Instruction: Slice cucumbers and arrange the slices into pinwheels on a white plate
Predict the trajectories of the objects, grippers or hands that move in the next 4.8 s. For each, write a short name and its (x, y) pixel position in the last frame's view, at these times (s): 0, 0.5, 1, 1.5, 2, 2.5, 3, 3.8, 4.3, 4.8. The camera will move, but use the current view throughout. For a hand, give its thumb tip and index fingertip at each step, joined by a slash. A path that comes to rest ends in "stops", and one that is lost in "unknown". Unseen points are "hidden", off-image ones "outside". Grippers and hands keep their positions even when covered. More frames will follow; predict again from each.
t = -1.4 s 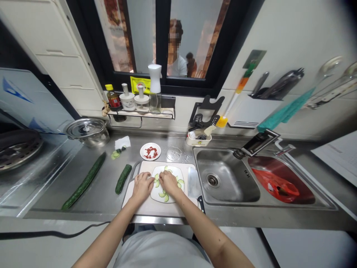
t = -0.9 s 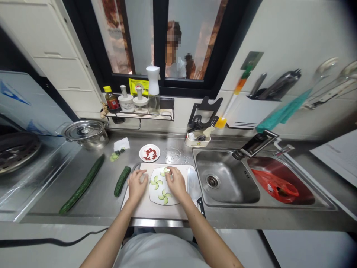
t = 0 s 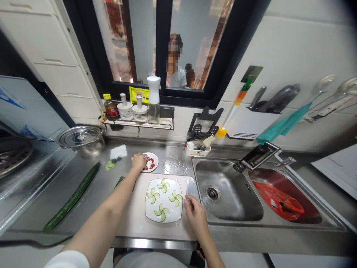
small red chili piece: hidden hidden (151, 162) (161, 172) (163, 175) (163, 184) stops
right hand: (187, 200)/(184, 198) (187, 198)/(184, 197) (177, 186)/(175, 185) (165, 174)/(162, 173) (166, 175)/(164, 177) (166, 182)/(165, 185) (165, 184)/(165, 186) (166, 183)/(166, 184) (165, 184)/(165, 185) (174, 183)/(172, 183)

